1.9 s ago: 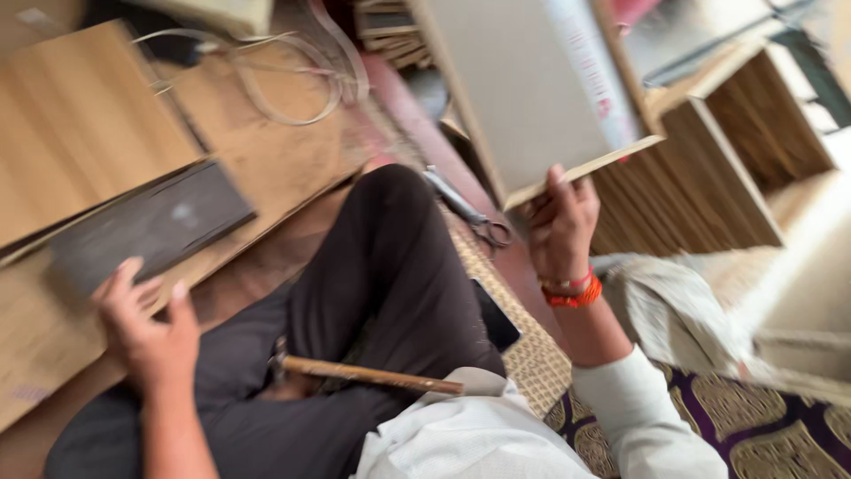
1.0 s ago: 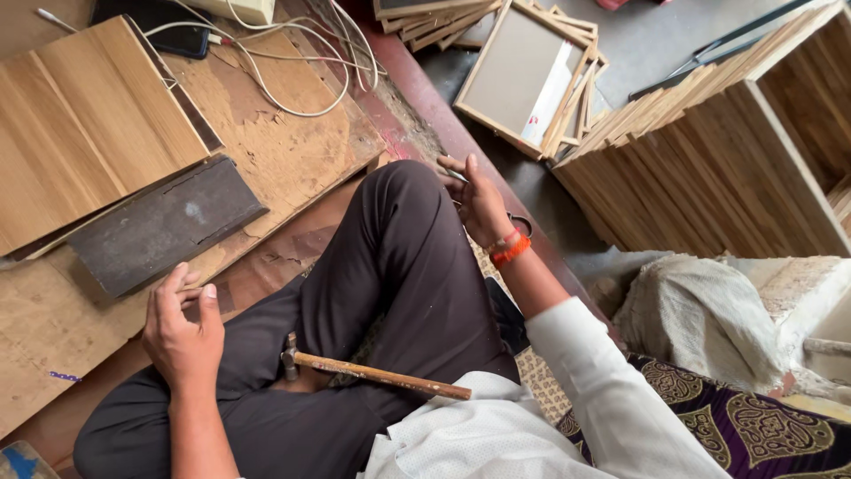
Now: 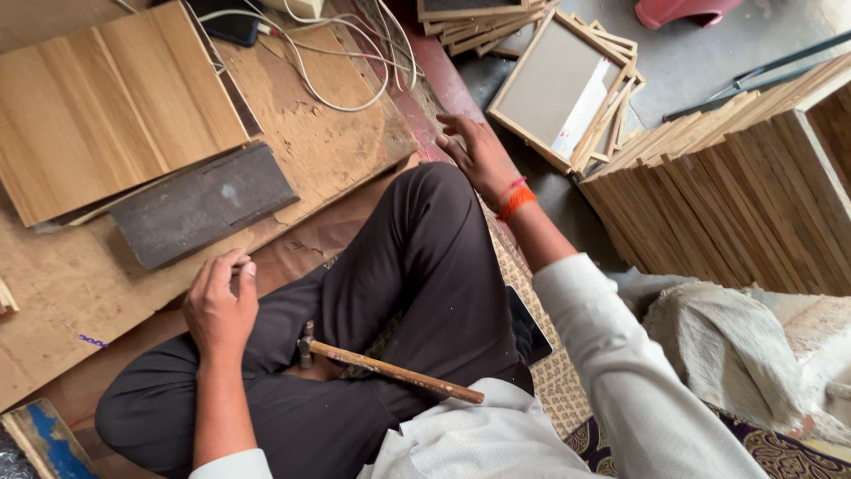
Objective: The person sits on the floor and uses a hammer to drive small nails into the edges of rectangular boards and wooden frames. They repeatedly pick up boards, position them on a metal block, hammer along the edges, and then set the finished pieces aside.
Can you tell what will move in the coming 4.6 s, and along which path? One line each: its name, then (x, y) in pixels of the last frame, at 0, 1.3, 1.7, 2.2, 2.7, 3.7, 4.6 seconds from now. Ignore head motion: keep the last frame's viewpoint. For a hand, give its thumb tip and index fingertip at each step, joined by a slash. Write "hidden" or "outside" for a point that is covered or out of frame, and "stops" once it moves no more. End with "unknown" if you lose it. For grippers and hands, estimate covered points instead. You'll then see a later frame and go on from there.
empty rectangular wooden frame: hidden hidden hidden hidden hidden (495, 169) (339, 251)
left hand: (249, 264)/(242, 254) (225, 241)/(218, 233) (234, 248)/(229, 240) (232, 248)/(227, 242) (231, 255)/(227, 247) (257, 247)/(263, 224) (223, 315)/(217, 307)
right hand: (441, 136)/(441, 115) (426, 119)/(418, 119) (458, 162)/(453, 156) (408, 126)/(408, 119) (471, 144)/(461, 139) (489, 275)/(472, 263) (380, 239)/(380, 233)

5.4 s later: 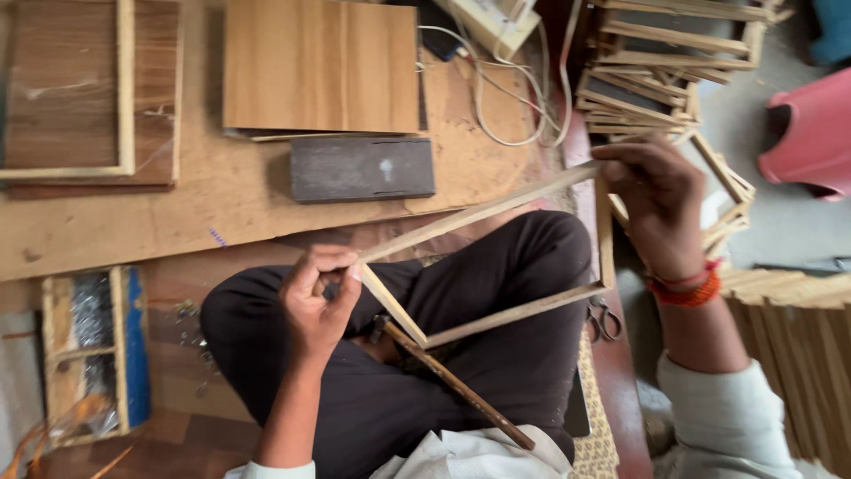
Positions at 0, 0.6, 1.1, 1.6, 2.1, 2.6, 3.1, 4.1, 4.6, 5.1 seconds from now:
empty rectangular wooden frame: (492, 259) (330, 112) (336, 107) (340, 106) (366, 92) (366, 91) (316, 113) hidden hidden hidden
white wood-grain board: hidden hidden hidden hidden outside outside (62, 218) (336, 95) (322, 99) (315, 100)
left hand: (353, 263)/(347, 258) (249, 176)/(233, 166) (256, 173)/(250, 169) (286, 172)/(280, 169) (34, 333)/outside outside (267, 274)/(244, 260) (261, 181)/(248, 167) (246, 186)/(231, 173) (246, 185)/(230, 173)
right hand: (602, 161)/(594, 148) (442, 166)/(438, 144) (438, 167)/(437, 148) (448, 158)/(455, 151) (458, 148)/(464, 135) (467, 142)/(473, 123) (336, 256)/(330, 210) (430, 165)/(426, 152) (418, 168)/(414, 160) (422, 169)/(417, 159)

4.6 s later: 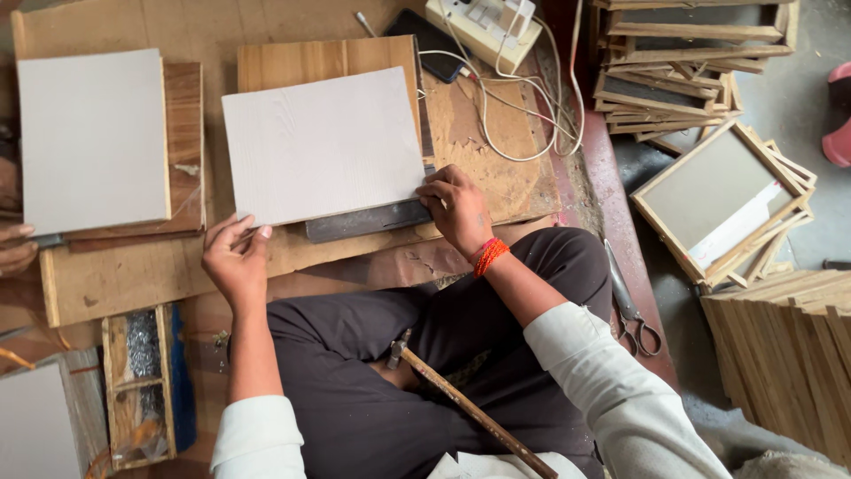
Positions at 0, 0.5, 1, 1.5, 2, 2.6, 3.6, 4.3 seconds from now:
white wood-grain board: (323, 146) (316, 149) (311, 150) (301, 152) (284, 158) (289, 159) (311, 153) (259, 152)
hammer with wooden handle: (469, 408) (469, 408) (469, 408) (469, 408) (469, 408) (443, 404) (481, 242) (414, 281)
left hand: (265, 230)/(251, 218) (265, 228)/(250, 219) (265, 229)/(251, 219) (212, 269)/(191, 255) (149, 360)/(148, 348) (257, 244)/(253, 235) (408, 189)/(401, 185) (230, 214)/(228, 213)
right hand: (425, 199)/(420, 192) (430, 200)/(423, 191) (428, 199)/(423, 192) (426, 200)/(420, 196) (419, 202)/(409, 199) (438, 431)/(408, 375) (485, 291)/(491, 251) (387, 198)/(383, 164)

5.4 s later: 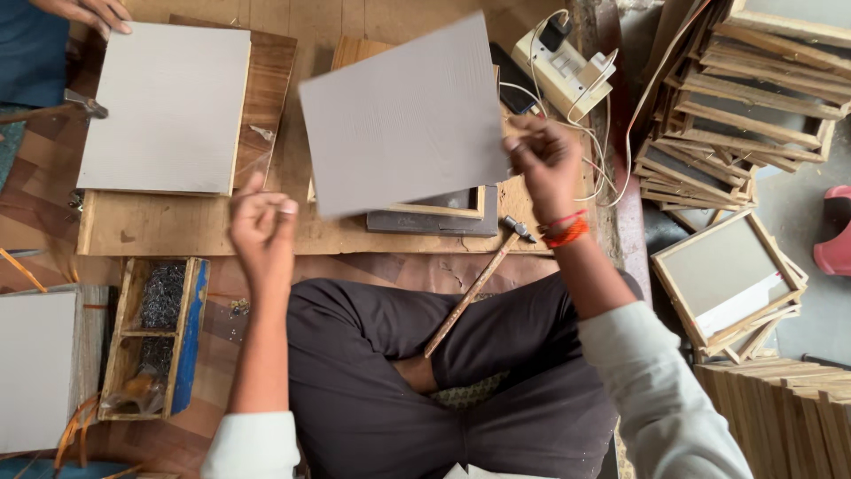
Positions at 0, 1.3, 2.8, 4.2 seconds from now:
white wood-grain board: (406, 117) (413, 143) (409, 152) (406, 163)
hammer with wooden handle: (473, 286) (473, 286) (550, 274) (529, 256)
left hand: (294, 198)/(286, 199) (320, 208)/(319, 204) (476, 216)/(470, 214) (458, 206)/(475, 176)
right hand: (503, 145)/(508, 130) (488, 218)/(488, 210) (537, 331)/(553, 284) (551, 324)/(551, 288)

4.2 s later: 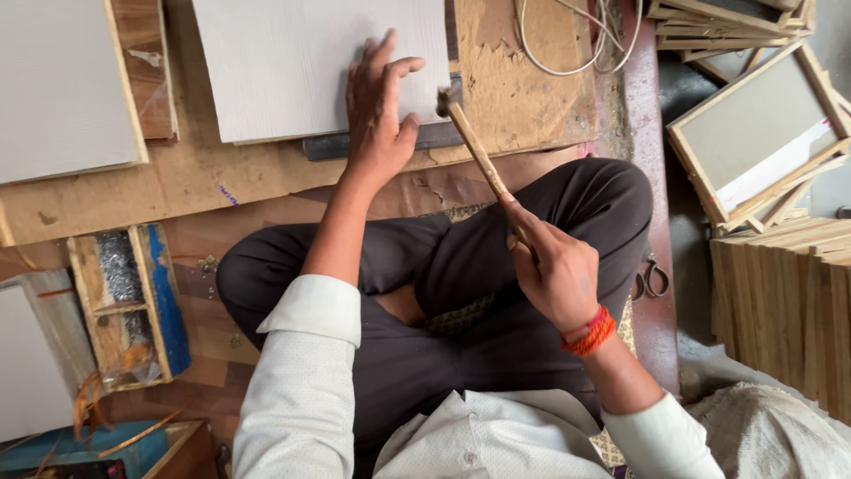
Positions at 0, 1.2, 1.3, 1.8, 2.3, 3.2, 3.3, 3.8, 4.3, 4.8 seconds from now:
white wood-grain board: (323, 64) (343, 48) (369, 40) (368, 48) (364, 53) stops
hammer with wooden handle: (485, 166) (466, 168) (445, 168) (396, 167) (396, 165) (397, 163) (396, 163) (357, 166) (391, 163) (334, 160)
left hand: (407, 108)/(417, 65) (277, 145)/(267, 126) (298, 142)/(286, 126) (298, 141)/(289, 124) (129, 271)/(127, 258) (301, 127)/(295, 126) (316, 126)/(306, 124) (322, 130)/(306, 129) (299, 138)/(286, 102) (289, 138)/(286, 107)
right hand: (519, 241)/(514, 202) (488, 239)/(483, 196) (472, 239)/(465, 197) (433, 234)/(417, 195) (434, 232)/(417, 193) (433, 231)/(420, 196) (433, 231)/(419, 194) (405, 237)/(384, 196) (430, 233)/(419, 197) (397, 232)/(376, 200)

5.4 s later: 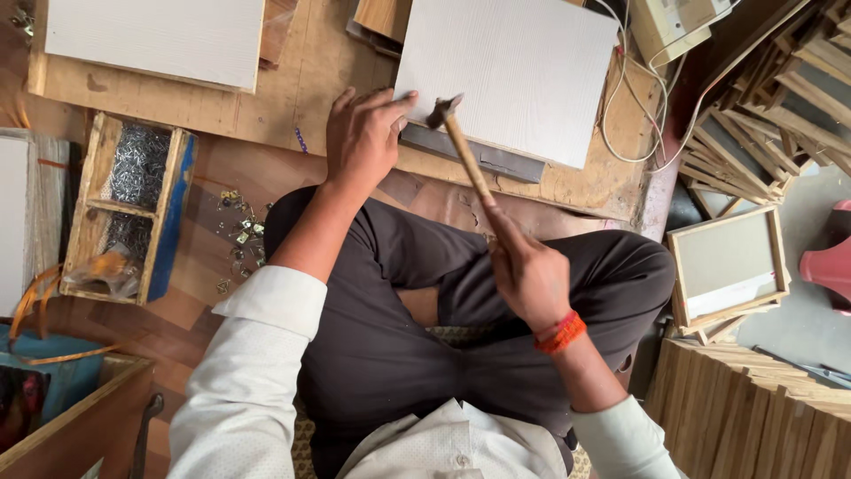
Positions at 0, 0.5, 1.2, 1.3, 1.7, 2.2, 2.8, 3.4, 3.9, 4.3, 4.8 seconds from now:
white wood-grain board: (505, 77) (505, 79) (508, 74) (508, 76) (486, 76) (457, 73) (495, 72) (495, 72) (472, 79) stops
hammer with wooden handle: (473, 173) (481, 207) (564, 229) (567, 229) (562, 229) (615, 241) (656, 243) (656, 236) (541, 202) (528, 183) (530, 179)
left hand: (398, 118)/(412, 93) (400, 122)/(408, 95) (390, 93)/(393, 76) (395, 93)/(400, 88) (367, 90)/(378, 99) (333, 74)/(336, 66) (557, 160)/(552, 166) (560, 174)/(567, 176) (464, 137)/(457, 135) (466, 135)/(459, 132) (445, 127)/(471, 91)
right hand: (500, 246)/(501, 211) (502, 275)/(513, 233) (557, 300)/(581, 267) (558, 300)/(583, 266) (555, 299)/(580, 265) (588, 305)/(624, 282) (613, 304)/(657, 282) (614, 299)/(654, 279) (544, 277)/(561, 242) (536, 261)/(547, 224) (550, 259)/(556, 222)

